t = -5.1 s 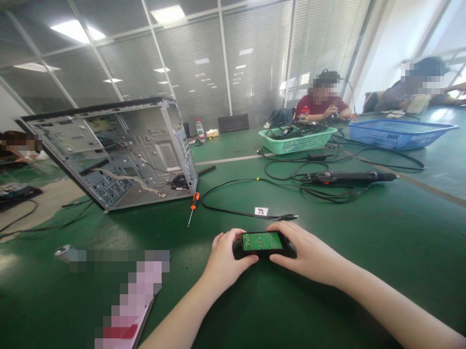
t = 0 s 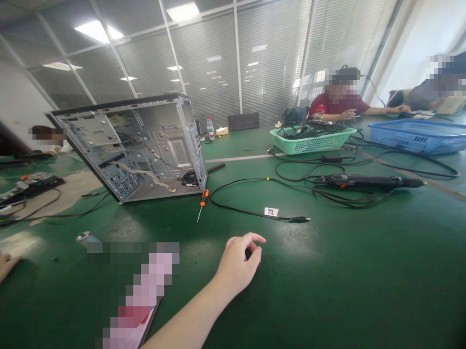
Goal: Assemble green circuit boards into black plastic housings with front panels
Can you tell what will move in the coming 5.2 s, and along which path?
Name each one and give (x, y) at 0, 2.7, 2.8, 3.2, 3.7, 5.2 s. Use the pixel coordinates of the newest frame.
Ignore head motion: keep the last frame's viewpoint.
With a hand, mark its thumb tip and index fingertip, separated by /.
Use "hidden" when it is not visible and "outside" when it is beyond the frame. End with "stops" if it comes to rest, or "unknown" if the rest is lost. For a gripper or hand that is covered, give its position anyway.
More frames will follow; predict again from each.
black plastic housing: hidden hidden hidden hidden (375, 244) (271, 246)
left hand: (258, 249)/(265, 244) (259, 248)/(266, 246) (258, 248)/(265, 246) (259, 248)/(266, 246) (257, 244)/(264, 241) (267, 255)/(260, 230)

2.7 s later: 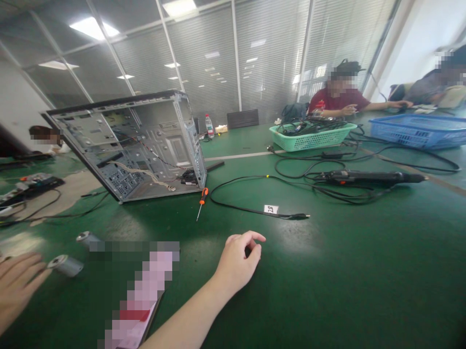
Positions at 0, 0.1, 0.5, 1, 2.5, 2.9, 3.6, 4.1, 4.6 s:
black plastic housing: hidden hidden hidden (375, 240) (270, 244) (265, 243) (275, 246) (272, 240) (278, 242)
green circuit board: hidden hidden hidden hidden (270, 238) hidden hidden hidden (280, 238)
left hand: (258, 246)/(266, 243) (258, 245)/(265, 243) (258, 246)/(266, 244) (256, 242)/(264, 239) (267, 252)/(259, 228) (254, 232)/(245, 234) (249, 224)/(250, 255) (250, 226)/(255, 235) (262, 253)/(263, 231)

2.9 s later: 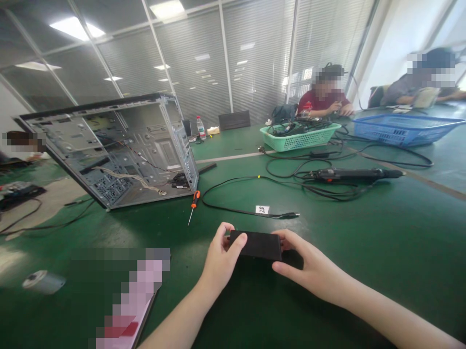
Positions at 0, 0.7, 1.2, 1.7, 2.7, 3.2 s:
black plastic housing: (256, 245) (266, 247) (263, 242) (269, 243) (270, 249) (271, 251)
left hand: (245, 234)/(237, 236) (240, 227)/(242, 258) (241, 229)/(247, 237) (254, 256)/(254, 233) (260, 255)/(252, 234) (262, 262)/(254, 243)
right hand: (274, 262)/(270, 242) (281, 229)/(278, 258) (282, 230)/(279, 239) (293, 251)/(279, 223) (281, 253)/(274, 236) (284, 256)/(273, 236)

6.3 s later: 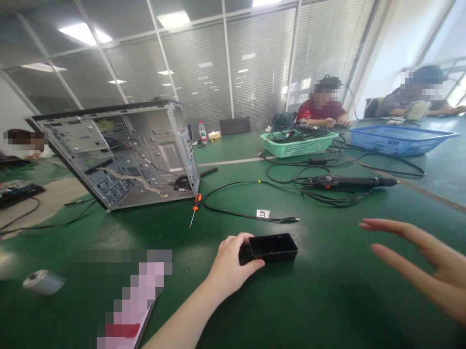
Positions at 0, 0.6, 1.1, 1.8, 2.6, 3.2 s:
black plastic housing: (270, 248) (266, 238) (267, 238) (263, 245) (265, 241) (268, 239)
left hand: (260, 263)/(255, 242) (251, 251)/(250, 230) (251, 248)/(249, 225) (240, 229)/(245, 249) (240, 232)/(251, 234) (252, 254)/(252, 227)
right hand: (354, 246)/(345, 224) (289, 250)/(280, 227) (288, 246)/(280, 226) (285, 249)/(279, 234) (284, 240)/(281, 234) (285, 248)/(282, 223)

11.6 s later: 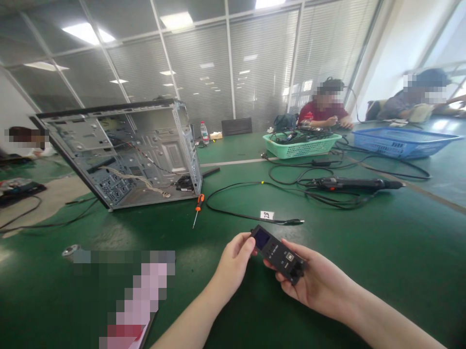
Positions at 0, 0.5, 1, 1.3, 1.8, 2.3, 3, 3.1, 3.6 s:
black plastic housing: (278, 255) (278, 258) (274, 253) (273, 247) (267, 247) stops
left hand: (254, 235)/(260, 240) (254, 238)/(259, 237) (251, 239)/(256, 235) (250, 241)/(254, 227) (262, 260)/(256, 233) (258, 258)/(253, 240) (249, 258)/(254, 243) (249, 259)/(255, 243) (258, 251)/(252, 228)
right hand: (277, 243)/(269, 251) (278, 244)/(272, 254) (279, 245)/(271, 252) (279, 244)/(277, 245) (281, 260)/(273, 234) (279, 252)/(276, 229) (292, 262)/(282, 247) (292, 262)/(282, 247) (281, 248)/(280, 234)

